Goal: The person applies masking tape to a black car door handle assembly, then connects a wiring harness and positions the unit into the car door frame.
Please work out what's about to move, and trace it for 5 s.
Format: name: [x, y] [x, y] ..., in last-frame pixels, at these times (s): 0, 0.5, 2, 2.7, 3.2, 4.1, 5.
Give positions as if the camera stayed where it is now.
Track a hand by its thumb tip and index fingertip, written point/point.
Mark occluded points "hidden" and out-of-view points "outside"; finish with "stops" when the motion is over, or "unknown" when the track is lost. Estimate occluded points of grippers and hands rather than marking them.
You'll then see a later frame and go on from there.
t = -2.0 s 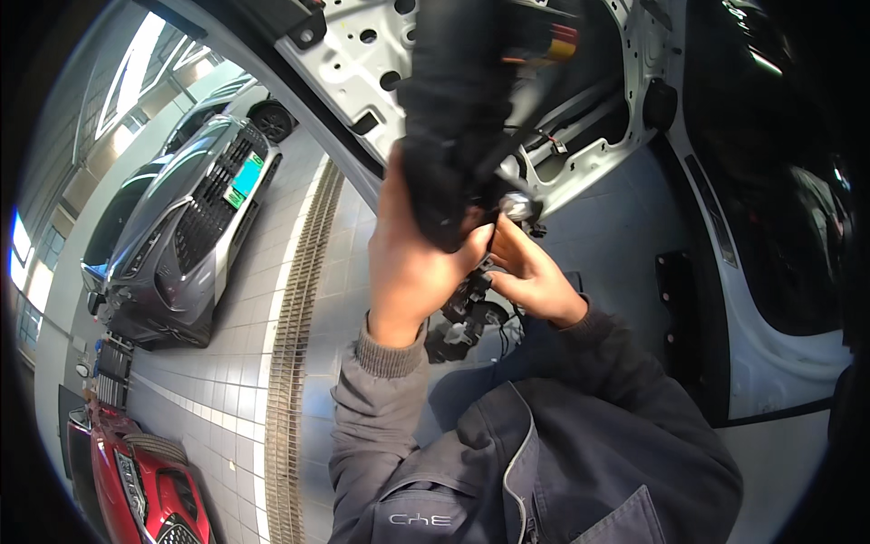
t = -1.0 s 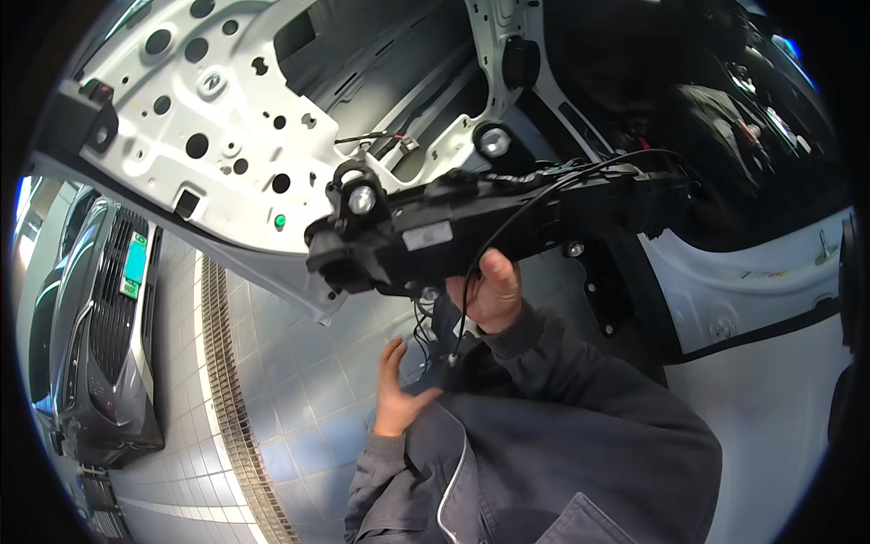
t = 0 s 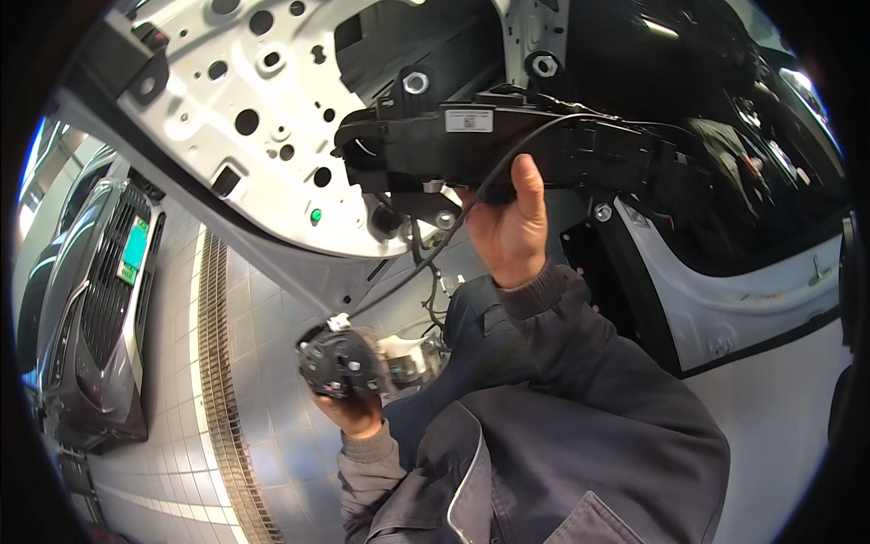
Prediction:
black door handle assembly: [523, 152] [494, 119] [535, 182] [548, 347] [556, 292] [569, 244] [575, 242]
door latch unit with cable: [360, 364] [265, 292] [456, 355] [494, 453] [489, 385] hidden [567, 340]
left hand: [315, 392]/[318, 340] [197, 347]/[207, 284] [429, 331]/[452, 335] [460, 418]/[476, 401] [470, 382]/[492, 329] [455, 258]/[470, 260] [499, 321]/[511, 301]
right hand: [526, 160]/[489, 134] [518, 133]/[473, 106] [573, 211]/[530, 172] [561, 361]/[528, 326] [581, 308]/[542, 268] [424, 221]/[407, 188] [383, 218]/[390, 213]

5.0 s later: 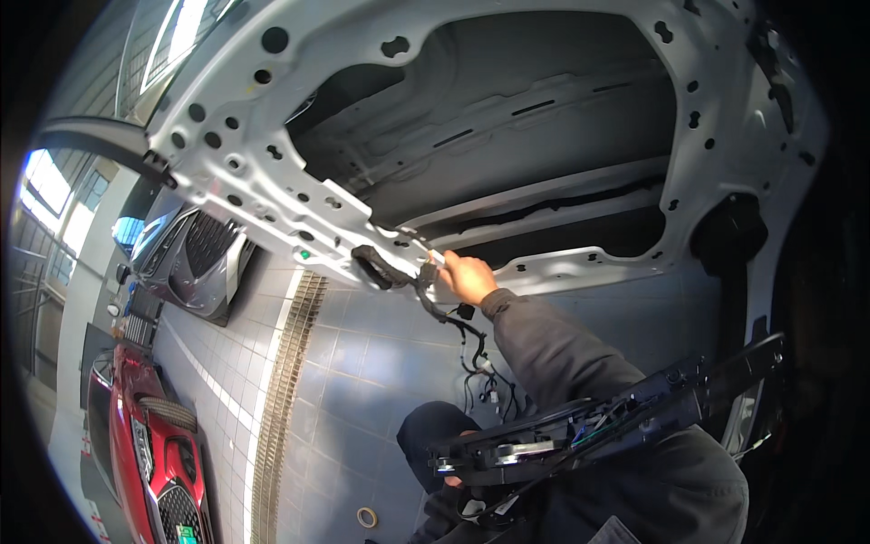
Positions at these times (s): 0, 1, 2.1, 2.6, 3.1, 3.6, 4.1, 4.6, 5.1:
black door handle assembly: [605, 422] [518, 418] [561, 405] [553, 366] [553, 372] [554, 367] [585, 339] [605, 213] [581, 170]
door latch unit with cable: [489, 509] [447, 431] [431, 423] [448, 420] [472, 429] [476, 415] [510, 413] [542, 369] [451, 287]
left hand: [450, 449]/[485, 435] [468, 379]/[495, 370] [430, 355]/[456, 343] [430, 356]/[457, 365] [470, 369]/[488, 367] [469, 358]/[494, 358] [489, 413]/[513, 366] [516, 375]/[520, 302] [374, 247]/[431, 223]
right hand: [435, 271]/[449, 265] [390, 390]/[377, 386] [752, 341]/[750, 325] [650, 425]/[640, 338] [623, 407]/[616, 330] [612, 398]/[623, 335] [623, 399]/[654, 329] [636, 309]/[674, 234] [612, 272]/[657, 197]

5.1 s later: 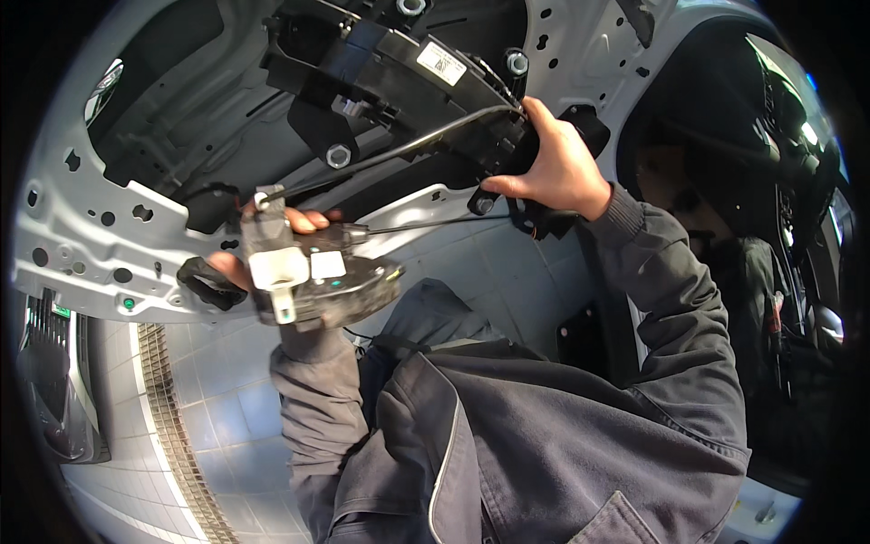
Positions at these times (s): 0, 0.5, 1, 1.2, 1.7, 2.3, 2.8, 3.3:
black door handle assembly: [428, 95] [440, 33] [350, 59] [312, 55] [290, 37] [264, 43] [232, 49] [224, 35]
door latch unit with cable: [319, 272] [347, 224] [310, 190] [288, 198] [287, 202] [259, 174] [238, 174] [252, 157]
left hand: [210, 266]/[271, 202] [263, 256]/[311, 196] [265, 206]/[297, 177] [255, 221]/[288, 186] [265, 240]/[273, 192] [235, 214]/[247, 182] [223, 215]/[231, 179] [242, 203]/[261, 174]
right hand: [489, 183]/[513, 103] [490, 122]/[526, 52] [434, 100]/[447, 23] [407, 93]/[413, 17] [374, 67]/outside [351, 64]/outside [315, 60]/outside [297, 53]/outside

